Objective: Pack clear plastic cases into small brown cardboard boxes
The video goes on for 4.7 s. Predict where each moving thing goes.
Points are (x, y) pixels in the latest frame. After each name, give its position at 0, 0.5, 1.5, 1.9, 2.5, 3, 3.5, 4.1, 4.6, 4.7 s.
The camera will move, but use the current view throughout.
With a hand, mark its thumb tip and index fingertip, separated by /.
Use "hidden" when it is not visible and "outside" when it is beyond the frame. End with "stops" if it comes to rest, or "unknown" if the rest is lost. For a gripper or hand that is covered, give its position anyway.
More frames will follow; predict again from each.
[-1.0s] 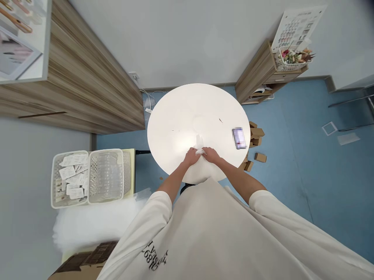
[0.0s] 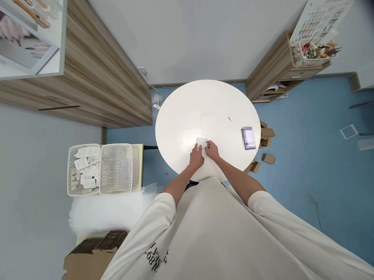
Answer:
bubble-wrapped clear plastic case: (202, 144) (178, 140) stops
small brown cardboard box: (88, 267) (88, 267) (88, 267) (88, 267) (88, 267) (88, 267) (96, 261) (86, 271) (68, 277) (66, 272)
left hand: (201, 157)/(201, 146) (179, 154)/(179, 141) (182, 162)/(180, 149) (191, 187)/(187, 174) (160, 235)/(151, 226) (121, 274)/(110, 270) outside/(116, 273) outside outside outside
right hand: (207, 147)/(206, 143) (186, 147)/(181, 138) (203, 160)/(200, 154) (206, 180)/(202, 174) (169, 218)/(164, 214) (130, 259)/(125, 255) (119, 269)/(112, 269) (109, 278)/(106, 276) outside outside

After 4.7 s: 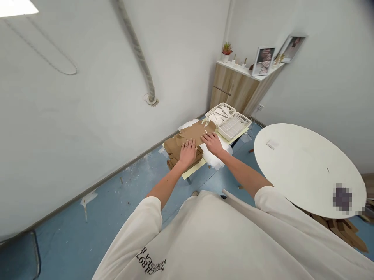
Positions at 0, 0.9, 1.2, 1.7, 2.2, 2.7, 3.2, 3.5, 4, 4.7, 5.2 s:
small brown cardboard box: (197, 133) (301, 165) (300, 168) (297, 163) (297, 160) stops
left hand: (196, 149)/(195, 140) (295, 175)/(292, 167) (292, 178)/(289, 173) (286, 170)/(285, 167) (287, 167)/(287, 166) (291, 166)/(289, 168) (293, 167)/(296, 165) (292, 167)/(294, 166) (292, 167)/(292, 167) (282, 158)/(282, 155) (289, 163)/(294, 160)
right hand: (206, 142)/(199, 137) (309, 183)/(304, 173) (305, 187)/(300, 179) (298, 178)/(292, 177) (301, 175)/(295, 176) (314, 167)/(312, 169) (313, 166)/(308, 169) (317, 169)/(316, 169) (297, 172)/(302, 165) stops

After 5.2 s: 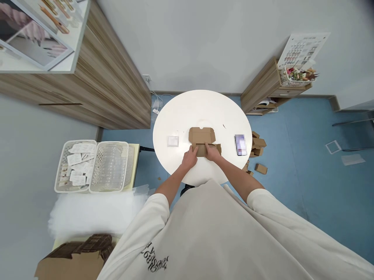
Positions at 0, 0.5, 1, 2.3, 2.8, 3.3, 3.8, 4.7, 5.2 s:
small brown cardboard box: (202, 142) (201, 142) (202, 142) (207, 142) (212, 143) (211, 143) (211, 144) (206, 144) (205, 144)
left hand: (195, 156)/(197, 148) (193, 153)/(195, 151) (192, 152)/(193, 152) (197, 158)/(199, 144) (204, 159)/(206, 145) (204, 159)/(205, 144) (202, 160)/(204, 145) (196, 159)/(199, 147) (173, 142)/(169, 140)
right hand: (206, 156)/(206, 142) (206, 155)/(206, 142) (206, 156)/(206, 141) (223, 158)/(224, 146) (224, 151)/(222, 144) (221, 151)/(223, 148) (222, 152)/(221, 150) (209, 161)/(211, 146) (210, 160)/(210, 146)

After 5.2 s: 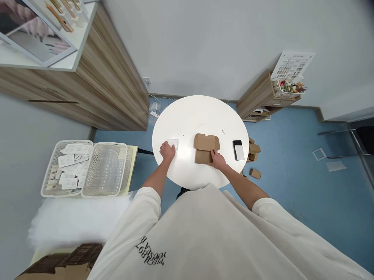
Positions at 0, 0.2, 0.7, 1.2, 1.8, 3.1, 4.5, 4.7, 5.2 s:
bubble-wrapped clear plastic case: (173, 144) (173, 144) (176, 143) (201, 151) (208, 158) (205, 155) hidden hidden hidden
small brown cardboard box: (205, 149) (205, 149) (205, 149) (207, 148) (208, 147) (207, 148) (202, 155) stops
left hand: (173, 146)/(169, 143) (173, 146)/(168, 145) (175, 146)/(173, 145) (197, 152)/(198, 149) (205, 157)/(206, 155) (194, 136)/(196, 144) (192, 164)/(194, 159) (193, 167)/(196, 159) (196, 162)/(194, 149)
right hand: (209, 165)/(210, 151) (209, 165)/(210, 151) (209, 164)/(210, 151) (209, 165)/(211, 150) (210, 164)/(212, 148) (225, 141)/(217, 145) (210, 167)/(208, 161) (210, 167)/(208, 161) (210, 162)/(213, 153)

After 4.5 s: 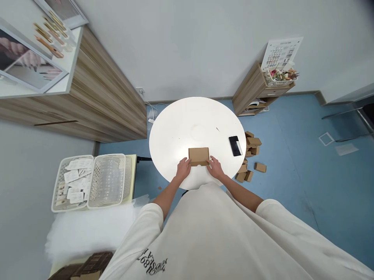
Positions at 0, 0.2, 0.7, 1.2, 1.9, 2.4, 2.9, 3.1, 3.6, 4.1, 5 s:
small brown cardboard box: (199, 156) (199, 156) (199, 154) (199, 153) (199, 152) (200, 153) (199, 153) (199, 154) (199, 156) (201, 166) (245, 153)
left hand: (190, 166)/(192, 160) (191, 168)/(193, 160) (192, 163)/(189, 150) (190, 153)/(190, 149) (191, 153)/(192, 149) (190, 155)/(191, 150) (188, 157)/(191, 151) (189, 159)/(191, 151) (190, 163)/(190, 154) (193, 173)/(194, 169) (237, 160)/(239, 152)
right hand: (208, 166)/(206, 161) (207, 166)/(205, 160) (206, 161)/(208, 152) (209, 154)/(208, 149) (209, 154)/(208, 148) (210, 154)/(208, 148) (210, 156)/(207, 149) (208, 160)/(207, 150) (206, 161)/(210, 151) (208, 171)/(209, 168) (249, 162)/(249, 158)

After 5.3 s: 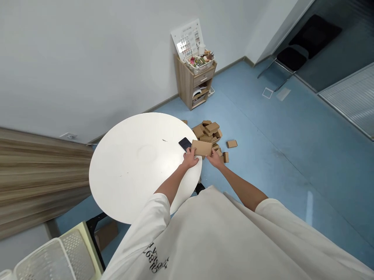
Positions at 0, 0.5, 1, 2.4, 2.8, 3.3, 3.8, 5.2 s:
small brown cardboard box: (202, 148) (210, 143) (211, 134) hidden hidden hidden hidden hidden
left hand: (197, 159)/(196, 150) (205, 151)/(205, 141) (205, 144)/(206, 130) (167, 179)/(162, 166) (146, 221)/(139, 208) (114, 271)/(100, 265) outside/(85, 276) outside/(55, 272)
right hand: (206, 156)/(208, 151) (214, 150)/(215, 147) (215, 147)/(216, 142) (187, 165)/(184, 160) (165, 197)/(162, 193) (127, 234)/(124, 230) (104, 248)/(100, 248) (57, 260)/(58, 259)

